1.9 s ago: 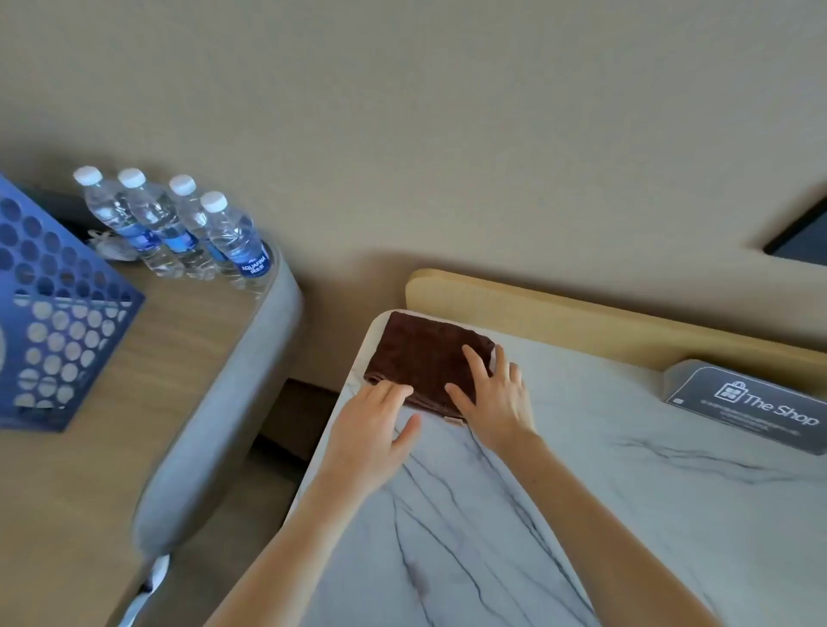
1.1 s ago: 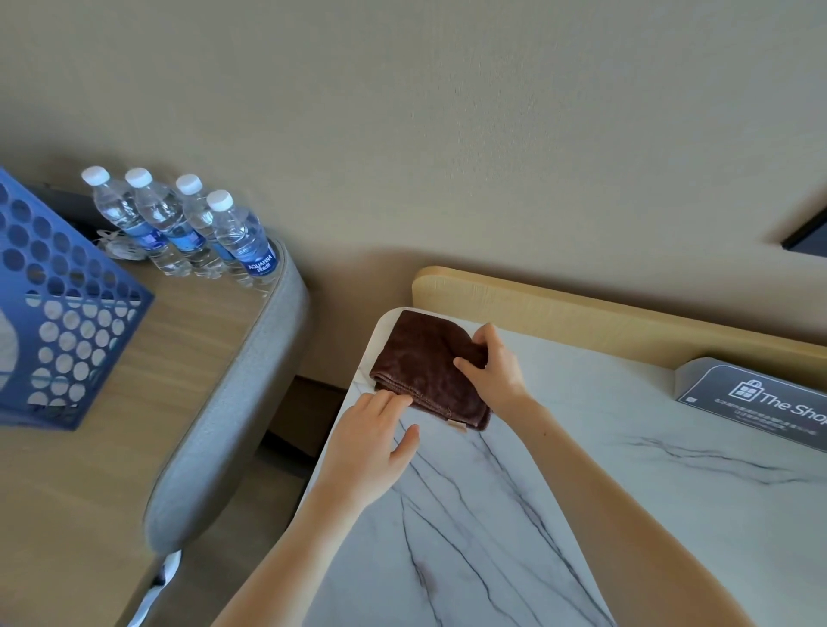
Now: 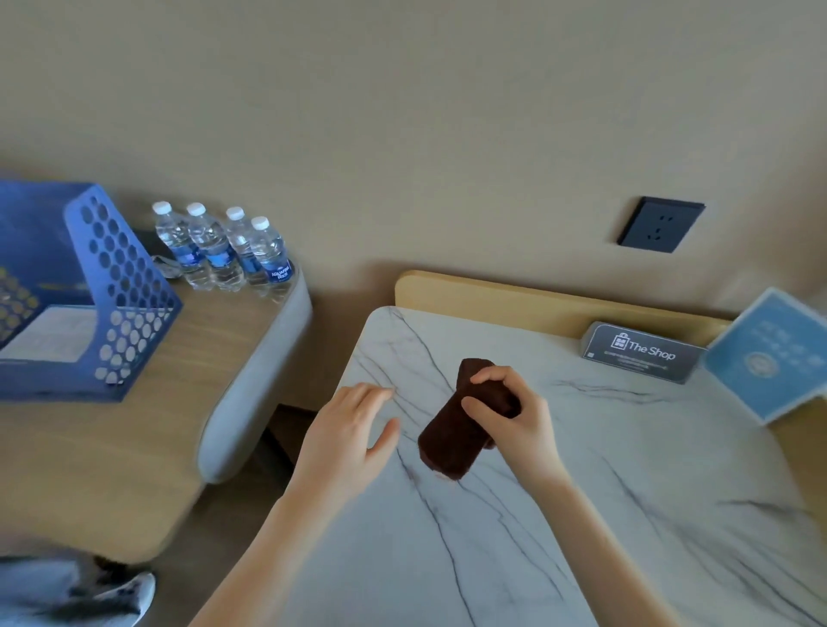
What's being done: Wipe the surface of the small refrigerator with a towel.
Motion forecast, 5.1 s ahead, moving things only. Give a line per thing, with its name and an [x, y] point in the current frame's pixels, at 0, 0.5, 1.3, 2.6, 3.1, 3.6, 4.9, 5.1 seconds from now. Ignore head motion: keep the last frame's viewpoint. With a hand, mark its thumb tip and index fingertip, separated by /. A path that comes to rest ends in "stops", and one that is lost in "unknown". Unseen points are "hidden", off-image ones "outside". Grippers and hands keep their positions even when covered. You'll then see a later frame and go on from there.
brown towel: [463, 421] outside hidden hidden hidden outside outside outside
left hand: [395, 421]/[393, 399] outside unknown
right hand: [469, 403]/[476, 386] outside unknown

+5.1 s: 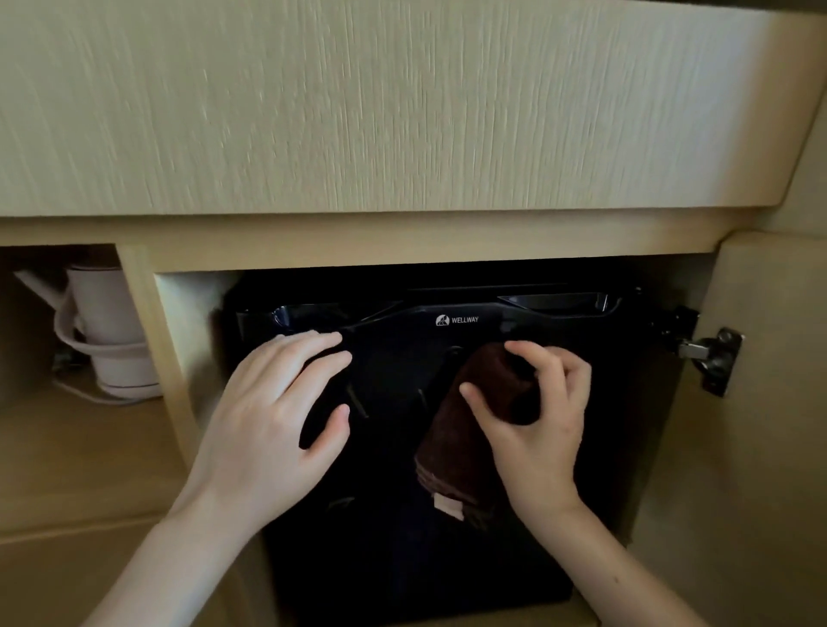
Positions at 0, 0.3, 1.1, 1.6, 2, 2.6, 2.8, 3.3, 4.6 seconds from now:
brown towel: [472, 429] [465, 433] [377, 430] [342, 433] [370, 412] [333, 408] [291, 437] [322, 444] [383, 413]
left hand: [336, 401]/[341, 358] [332, 402]/[335, 353] [312, 404]/[316, 344] [277, 398]/[277, 341] [275, 401]/[273, 344] [262, 401]/[247, 337] [254, 403]/[243, 337] [257, 407]/[264, 356] [281, 415]/[284, 363]
right hand: [465, 389]/[507, 344] [471, 381]/[508, 354] [378, 373]/[404, 347] [341, 377]/[361, 344] [378, 346]/[405, 323] [347, 345]/[369, 321] [292, 389]/[298, 355] [312, 391]/[321, 357] [399, 349]/[433, 326]

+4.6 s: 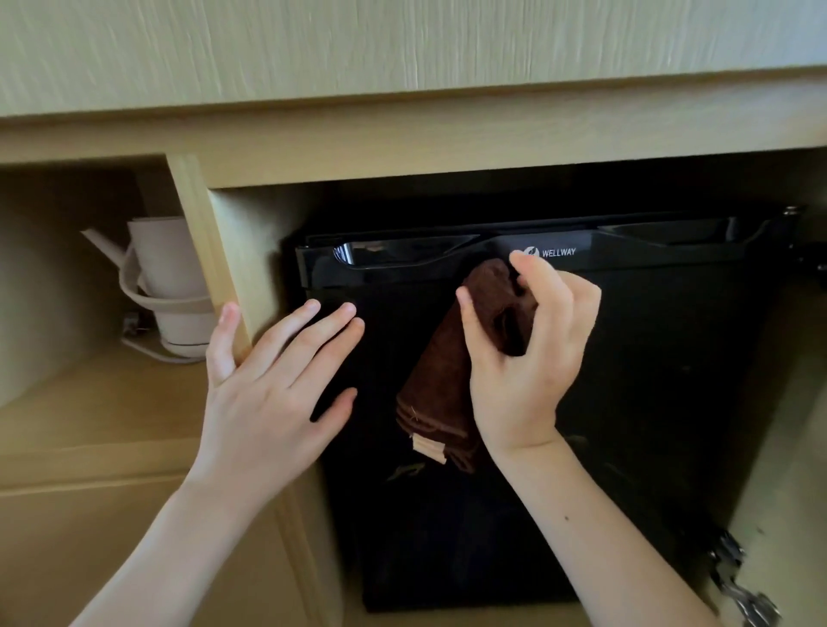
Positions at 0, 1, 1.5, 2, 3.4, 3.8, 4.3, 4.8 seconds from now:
brown towel: [459, 362] [464, 394] [417, 388] [531, 356] [644, 359] [585, 374] [667, 432] [646, 537]
left hand: [341, 369]/[344, 310] [338, 368]/[346, 308] [339, 372]/[346, 310] [382, 369]/[390, 298] [441, 365]/[434, 282] [442, 365]/[436, 282] [459, 368]/[462, 299] [520, 384]/[520, 314]
right hand: [475, 289]/[521, 255] [477, 348]/[480, 310] [395, 352]/[432, 311] [522, 313]/[558, 280] [637, 317]/[700, 285] [570, 341]/[598, 298] [667, 397]/[726, 371] [660, 505]/[707, 494]

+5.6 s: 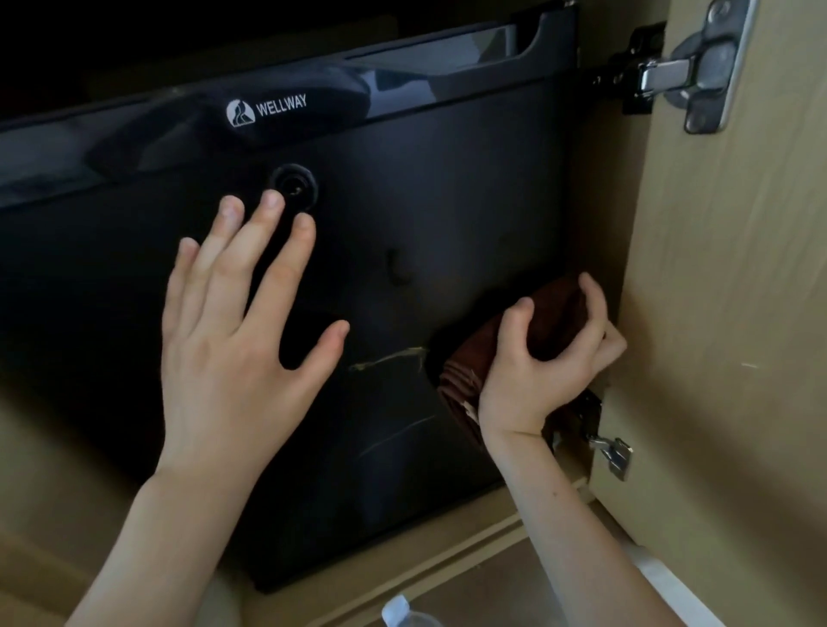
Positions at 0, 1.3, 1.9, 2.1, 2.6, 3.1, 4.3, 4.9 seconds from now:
brown towel: [507, 349] [456, 362] [460, 429] [458, 400] [401, 345] [339, 198] [357, 269] [392, 406]
left hand: [326, 308]/[287, 212] [334, 339]/[327, 278] [286, 345]/[271, 273] [289, 351]/[272, 273] [290, 345]/[273, 270] [222, 294]/[181, 205] [254, 327]/[223, 237] [254, 326]/[223, 237]
right hand: [524, 302]/[577, 279] [460, 316]/[513, 293] [451, 401]/[491, 369] [443, 365]/[486, 327] [370, 320]/[375, 270] [323, 134]/[376, 67] [342, 212]/[391, 166] [380, 374]/[418, 340]

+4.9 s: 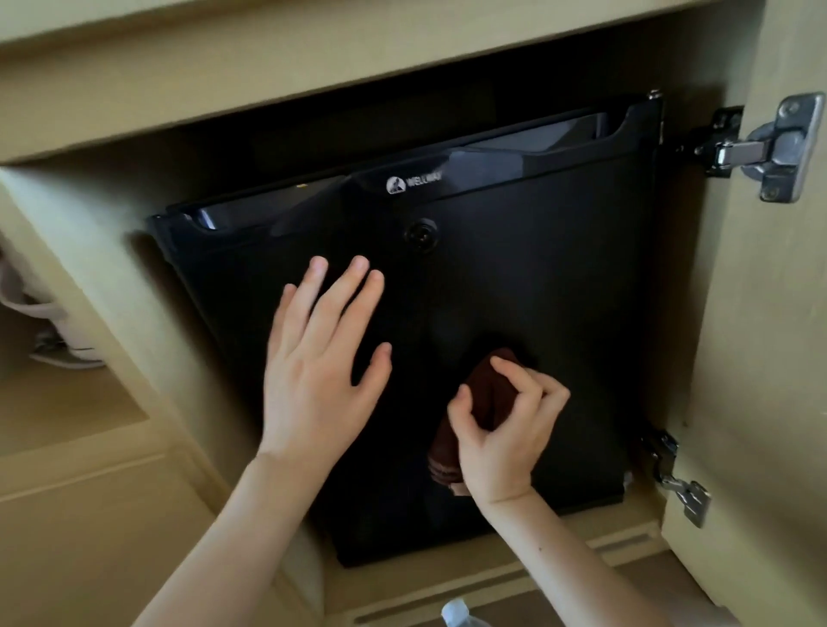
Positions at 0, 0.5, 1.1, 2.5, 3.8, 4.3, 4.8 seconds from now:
brown towel: [474, 414] [386, 308] [390, 421] [362, 435] [313, 377] [319, 386] [349, 449]
left hand: [377, 335]/[366, 268] [288, 324]/[288, 272] [279, 322]/[272, 271] [258, 321]/[252, 279] [254, 320]/[249, 274] [255, 335]/[252, 277] [262, 332]/[256, 277]
right hand: [466, 385]/[502, 360] [362, 273]/[370, 228] [372, 386]/[399, 359] [333, 407]/[333, 379] [309, 337]/[335, 320] [327, 339]/[354, 319] [355, 403]/[385, 390]

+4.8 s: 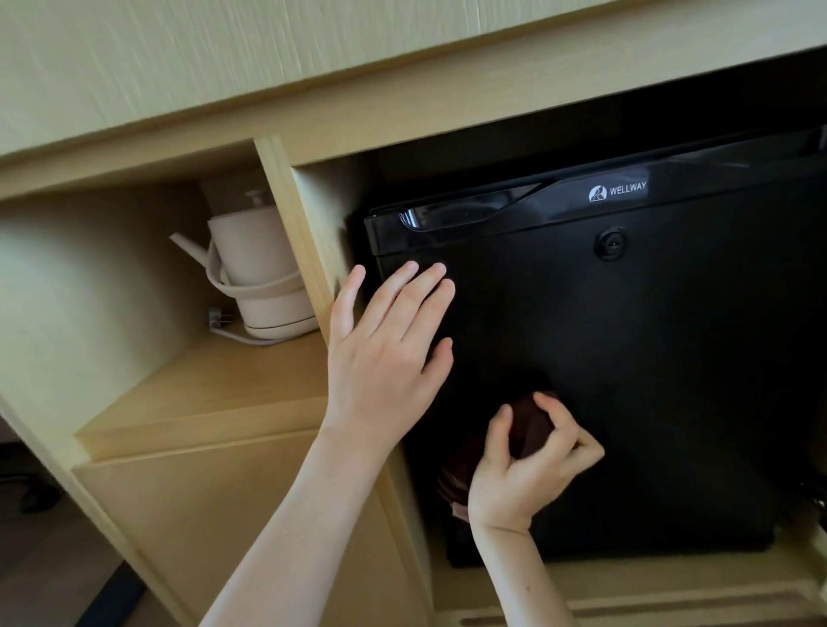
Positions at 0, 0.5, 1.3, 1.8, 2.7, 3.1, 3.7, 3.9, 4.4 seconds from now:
brown towel: [498, 446] [517, 469] [519, 414] [528, 474] [515, 514] [511, 491] [523, 482] [523, 528] [558, 519]
left hand: [437, 324]/[440, 273] [469, 332]/[446, 274] [469, 335]/[435, 289] [480, 407]/[438, 356] [477, 410]/[439, 364] [476, 410]/[440, 364] [477, 412]/[441, 364] [475, 413]/[440, 364] [483, 409]/[452, 357]
right hand: [504, 402]/[535, 393] [528, 428]/[560, 422] [533, 371]/[564, 366] [546, 435]/[576, 434] [551, 484]/[574, 483] [525, 457]/[548, 454] [540, 447]/[565, 446] [568, 501]/[590, 505] [618, 492]/[642, 504]

